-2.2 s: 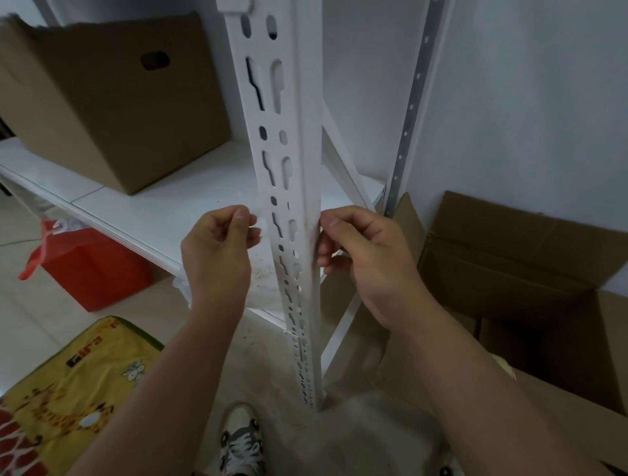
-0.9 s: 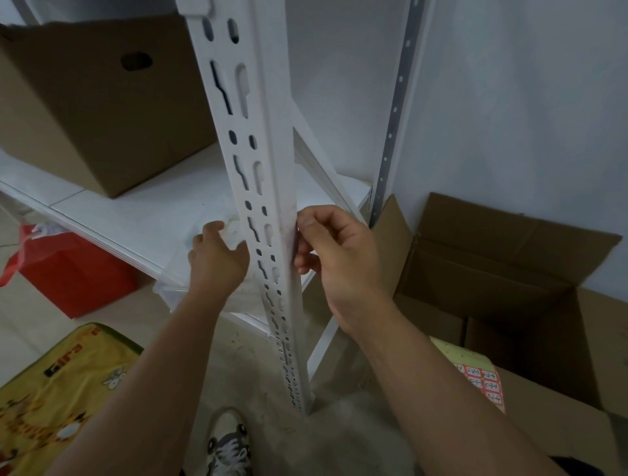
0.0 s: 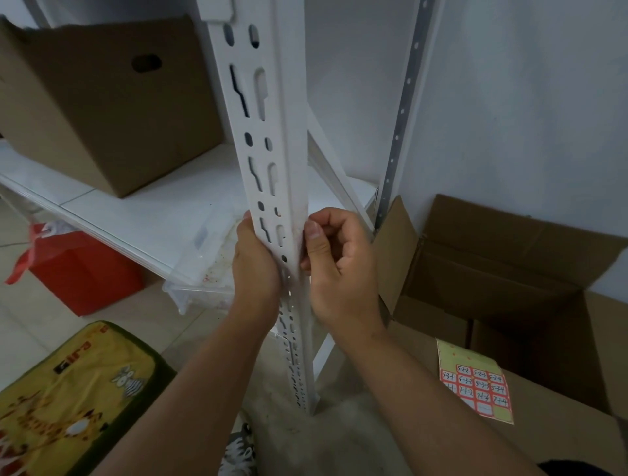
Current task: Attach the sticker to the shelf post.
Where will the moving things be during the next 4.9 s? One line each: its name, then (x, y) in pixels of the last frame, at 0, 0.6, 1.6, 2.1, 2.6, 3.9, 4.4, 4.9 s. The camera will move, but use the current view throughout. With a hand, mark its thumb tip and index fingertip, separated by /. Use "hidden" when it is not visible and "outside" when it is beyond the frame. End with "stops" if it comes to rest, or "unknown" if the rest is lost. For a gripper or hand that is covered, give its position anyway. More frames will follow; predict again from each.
left hand: (248, 218)/(289, 223) (251, 216)/(290, 225) (247, 218)/(287, 234) (241, 219)/(273, 226) (307, 243)/(304, 237) (241, 217)/(247, 230) (241, 217)/(275, 230) (248, 214)/(287, 220)
right hand: (310, 223)/(306, 222) (310, 225)/(308, 225) (307, 237)/(319, 234) (326, 232)/(321, 240) (350, 243)/(321, 255) (313, 234)/(311, 222) (316, 242)/(310, 229) (312, 231)/(303, 226)

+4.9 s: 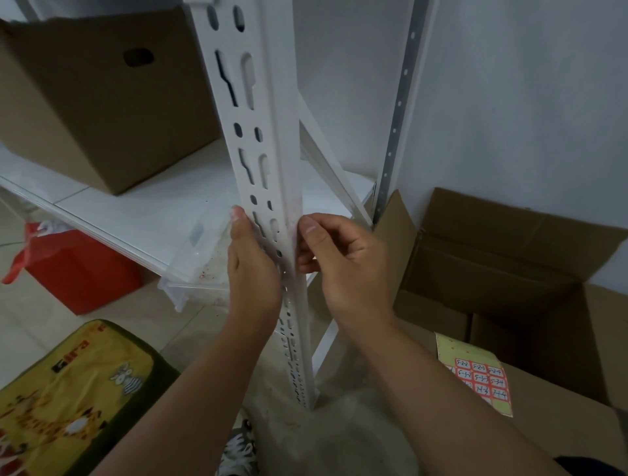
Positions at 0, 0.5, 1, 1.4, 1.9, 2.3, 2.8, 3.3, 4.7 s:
left hand: (241, 209)/(281, 214) (238, 211)/(281, 209) (240, 212)/(281, 212) (239, 213)/(281, 209) (243, 209)/(282, 211) (235, 212)/(258, 210) (335, 229)/(335, 212) (319, 234)/(319, 241) (216, 205)/(227, 221)
right hand: (306, 225)/(297, 220) (307, 225)/(295, 227) (306, 225)/(293, 225) (306, 224)/(295, 223) (306, 218)/(301, 225) (322, 215)/(305, 217) (334, 229)/(317, 234) (319, 227)/(334, 216) (299, 223)/(296, 249)

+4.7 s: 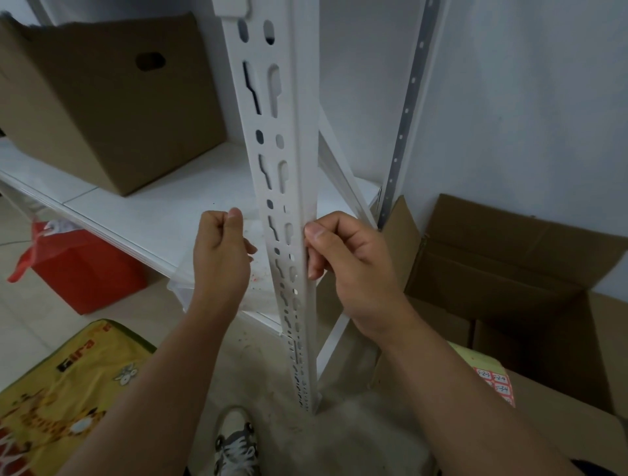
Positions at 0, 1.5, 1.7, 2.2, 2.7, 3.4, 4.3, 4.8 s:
left hand: (230, 208)/(240, 224) (268, 235)/(263, 258) (259, 224)/(261, 241) (277, 234)/(258, 233) (270, 225)/(272, 224) (256, 222)/(273, 240) (310, 217)/(236, 163) (311, 214)/(238, 159)
right hand: (313, 228)/(309, 254) (311, 217)/(317, 240) (312, 222)/(318, 244) (311, 223)/(319, 247) (314, 222)/(318, 244) (313, 228)/(317, 249) (340, 224)/(332, 247) (324, 253)/(301, 270)

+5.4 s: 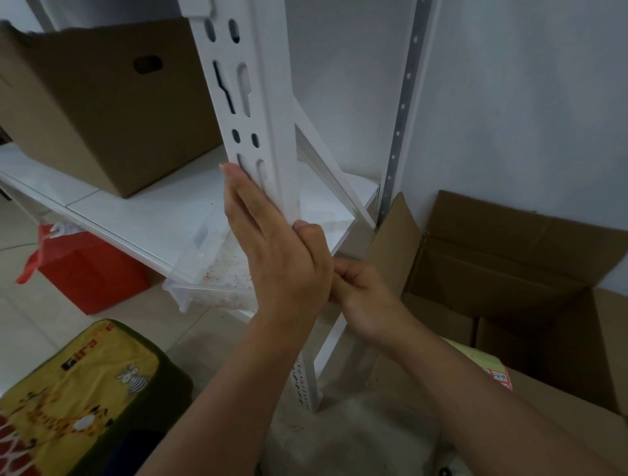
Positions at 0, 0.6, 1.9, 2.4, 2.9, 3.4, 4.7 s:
left hand: (295, 216)/(228, 163) (296, 215)/(230, 168) (291, 218)/(228, 169) (286, 223)/(230, 170) (288, 224)/(230, 172) (288, 223)/(229, 171) (286, 231)/(233, 176)
right hand: (315, 266)/(291, 275) (321, 263)/(291, 269) (324, 260)/(293, 264) stops

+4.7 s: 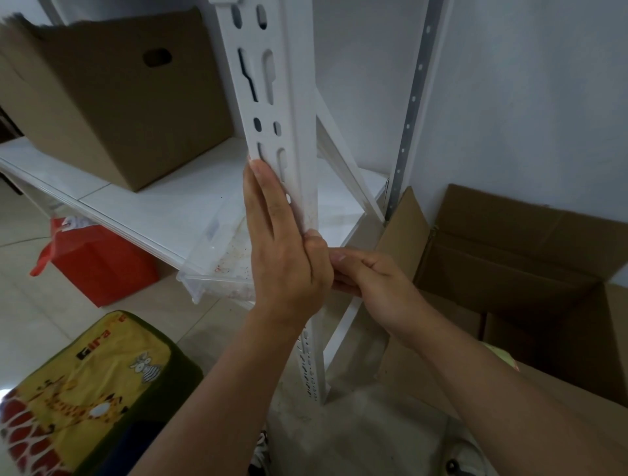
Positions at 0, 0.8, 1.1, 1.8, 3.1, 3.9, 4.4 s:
left hand: (302, 221)/(250, 167) (276, 214)/(253, 163) (247, 197)/(255, 196) (257, 220)/(264, 211) (262, 225)/(266, 211) stops
right hand: (335, 253)/(307, 251) (320, 244)/(311, 225) (314, 231)/(311, 234) (315, 230)/(313, 232) (318, 222)/(314, 231) (315, 224)/(310, 237) (317, 224)/(309, 238)

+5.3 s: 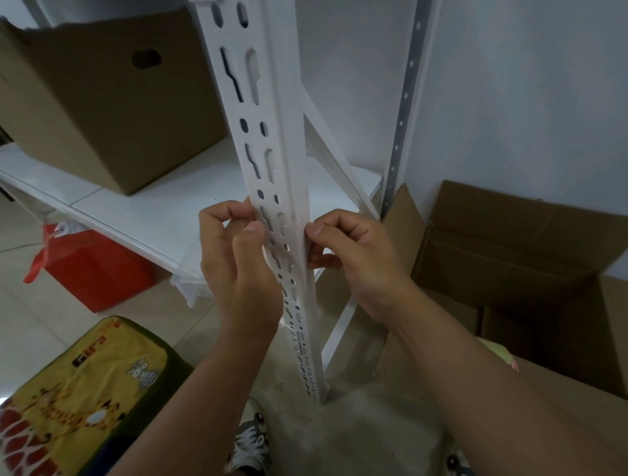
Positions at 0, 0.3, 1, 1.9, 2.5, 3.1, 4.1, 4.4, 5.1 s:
right hand: (308, 228)/(305, 241) (309, 230)/(304, 242) (310, 224)/(302, 235) (310, 225)/(303, 237) (307, 218)/(304, 238) (309, 222)/(303, 242) (306, 198)/(304, 234) (305, 201)/(306, 234) (308, 196)/(308, 232)

